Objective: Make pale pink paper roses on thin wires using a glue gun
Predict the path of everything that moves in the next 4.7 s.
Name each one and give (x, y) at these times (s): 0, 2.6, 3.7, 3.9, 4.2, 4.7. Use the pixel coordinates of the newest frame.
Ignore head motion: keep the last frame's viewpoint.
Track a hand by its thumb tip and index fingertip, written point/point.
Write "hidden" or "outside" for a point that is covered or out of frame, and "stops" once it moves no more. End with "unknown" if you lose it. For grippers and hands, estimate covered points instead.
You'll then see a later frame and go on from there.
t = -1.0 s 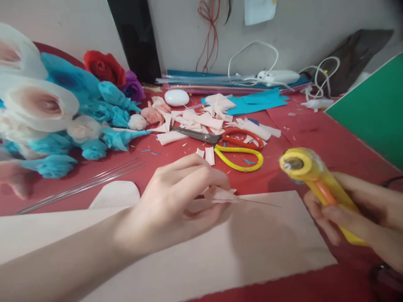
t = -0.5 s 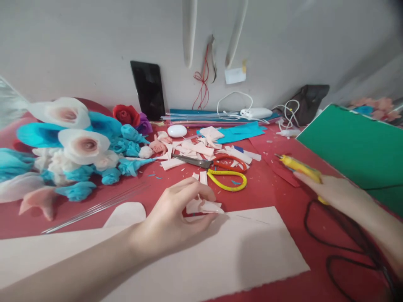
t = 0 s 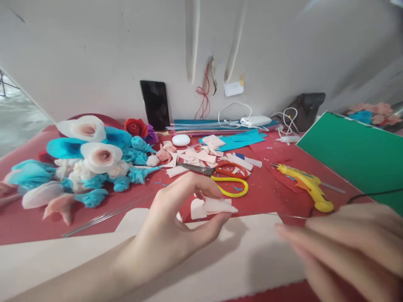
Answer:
pale pink paper rose on wire: (218, 206) (227, 224) stops
left hand: (222, 208)/(221, 200) (231, 225)/(234, 215) (246, 233)/(259, 222) (245, 240)/(262, 224) (248, 240)/(262, 225) (249, 240)/(264, 227)

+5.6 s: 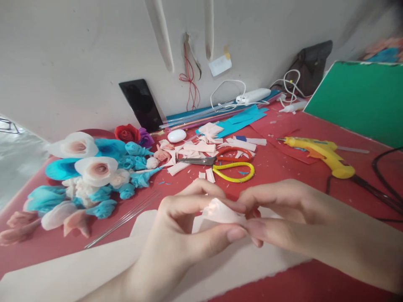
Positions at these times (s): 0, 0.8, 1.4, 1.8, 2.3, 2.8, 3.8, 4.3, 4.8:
pale pink paper rose on wire: (222, 213) (225, 224) (229, 228) (227, 228) (223, 230) (219, 228) (215, 202) (208, 192) (209, 186)
left hand: (249, 232)/(256, 224) (253, 240)/(262, 221) (255, 251)/(262, 232) (256, 243)/(262, 228) (255, 245)/(249, 239) (245, 243)/(241, 213) (237, 209)/(234, 207) (226, 201)/(228, 203) (227, 193)/(227, 202)
right hand: (232, 227)/(233, 236) (239, 225)/(239, 233) (235, 232)/(241, 247) (234, 228)/(246, 246) (245, 228)/(255, 247) (234, 229)/(235, 243) (234, 211)/(230, 212) (245, 192)/(239, 208) (235, 168)/(243, 191)

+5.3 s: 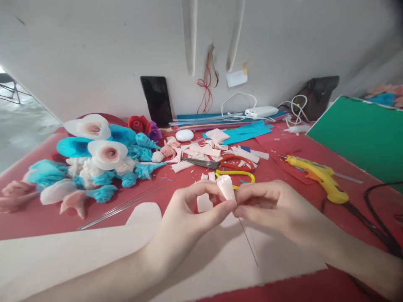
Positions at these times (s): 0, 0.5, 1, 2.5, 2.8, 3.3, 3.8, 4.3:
pale pink paper rose on wire: (226, 188) (205, 157) (229, 178) (259, 196) (271, 194) (283, 171) (304, 187) (271, 188)
left hand: (235, 198)/(229, 206) (214, 170)/(209, 186) (235, 194)/(236, 199) (245, 218)/(239, 231) (242, 215)/(240, 229) (240, 206)/(233, 225) (248, 214)/(242, 231) (238, 201)/(244, 200)
right hand: (230, 208)/(227, 214) (248, 204)/(252, 210) (232, 211)/(229, 220) (241, 225)/(242, 221) (243, 210)/(250, 215) (254, 207)/(247, 189) (262, 216)/(256, 213) (237, 222)/(241, 228)

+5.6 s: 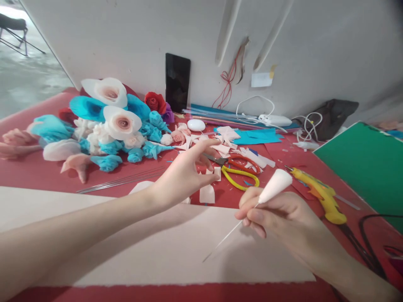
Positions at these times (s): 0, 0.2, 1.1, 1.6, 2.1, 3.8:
pale pink paper rose on wire: (275, 185) (274, 177) (233, 180) (244, 188) (245, 186) (227, 185)
small pale pink paper petal: (207, 195) (207, 195) (207, 197) (209, 201) stops
left hand: (223, 173)/(220, 174) (220, 164)/(224, 171) (203, 191)/(210, 191) (205, 195)/(210, 195) (204, 198)/(211, 201) (184, 194)/(184, 198)
right hand: (244, 209)/(239, 226) (248, 198)/(235, 209) (234, 200)/(228, 215) (244, 213)/(241, 229) (244, 206)/(245, 227) (230, 202)/(230, 223)

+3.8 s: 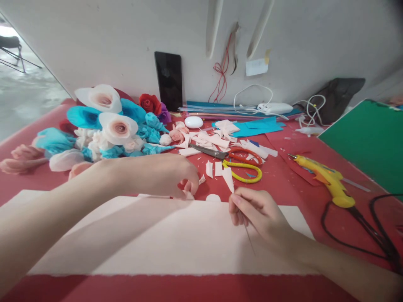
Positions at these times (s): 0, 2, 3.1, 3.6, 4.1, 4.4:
pale pink paper rose on wire: (228, 179) (228, 179) (296, 195) (296, 195) (302, 203) (284, 199)
large pale pink paper petal: (184, 196) (185, 197) (262, 171) (254, 176) (265, 172) (265, 186)
left hand: (186, 191)/(186, 195) (187, 193)/(184, 196) (245, 177)/(262, 148) unknown
right hand: (232, 196)/(234, 216) (231, 198)/(233, 217) (270, 204)/(259, 209) (264, 207)/(252, 211) (264, 199)/(254, 193) (258, 206)/(245, 206)

